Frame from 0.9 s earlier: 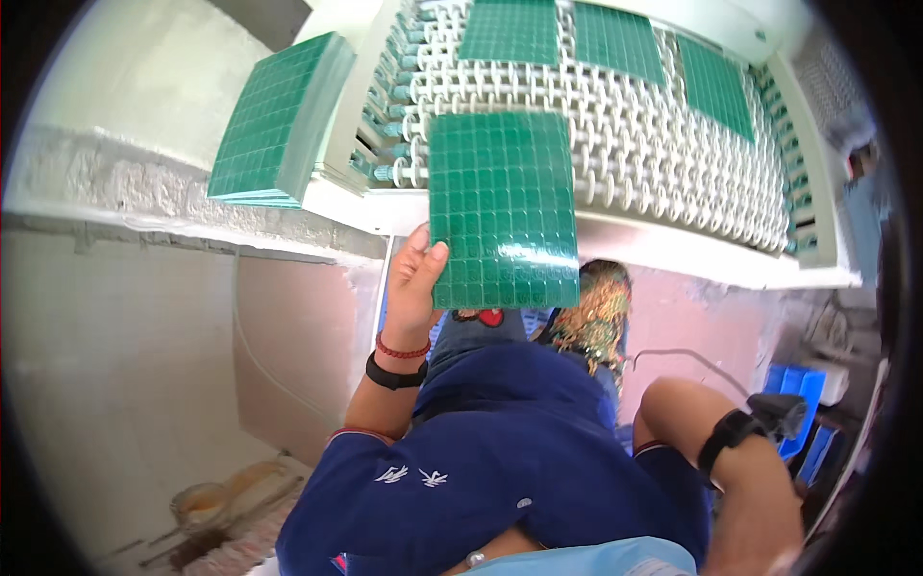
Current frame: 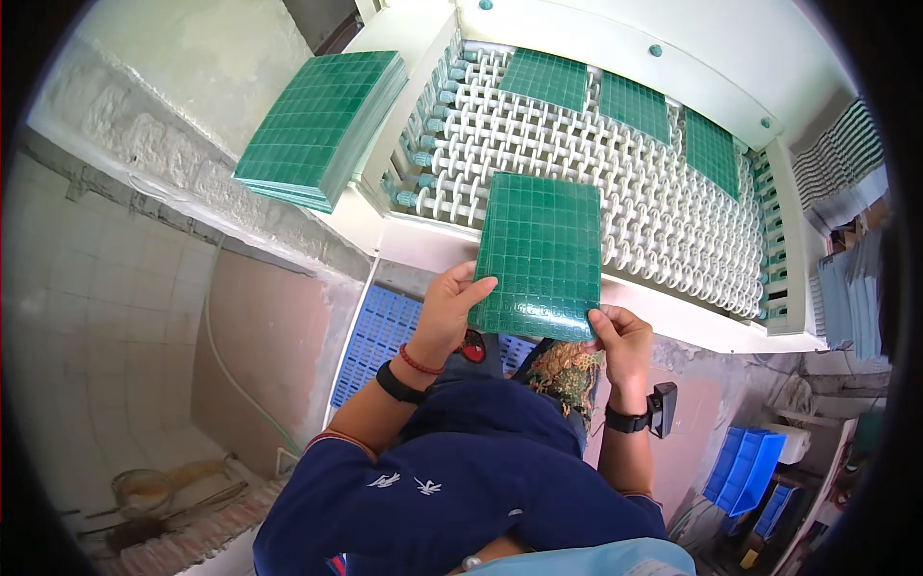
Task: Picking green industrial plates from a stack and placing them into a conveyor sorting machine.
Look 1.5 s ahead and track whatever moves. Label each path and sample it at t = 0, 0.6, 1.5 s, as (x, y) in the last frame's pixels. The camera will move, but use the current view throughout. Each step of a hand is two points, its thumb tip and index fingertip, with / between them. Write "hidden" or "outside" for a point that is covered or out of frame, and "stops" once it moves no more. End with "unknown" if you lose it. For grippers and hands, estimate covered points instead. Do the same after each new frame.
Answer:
green gridded plates: (539, 256) (641, 202) (684, 212)
green gridded plate: hidden (524, 175) (504, 147)
left hand: (492, 281)/(503, 264) (515, 218)/(501, 173) (358, 194)/(335, 158)
right hand: (595, 310)/(590, 315) (690, 249)/(690, 259) (725, 285)/(719, 279)

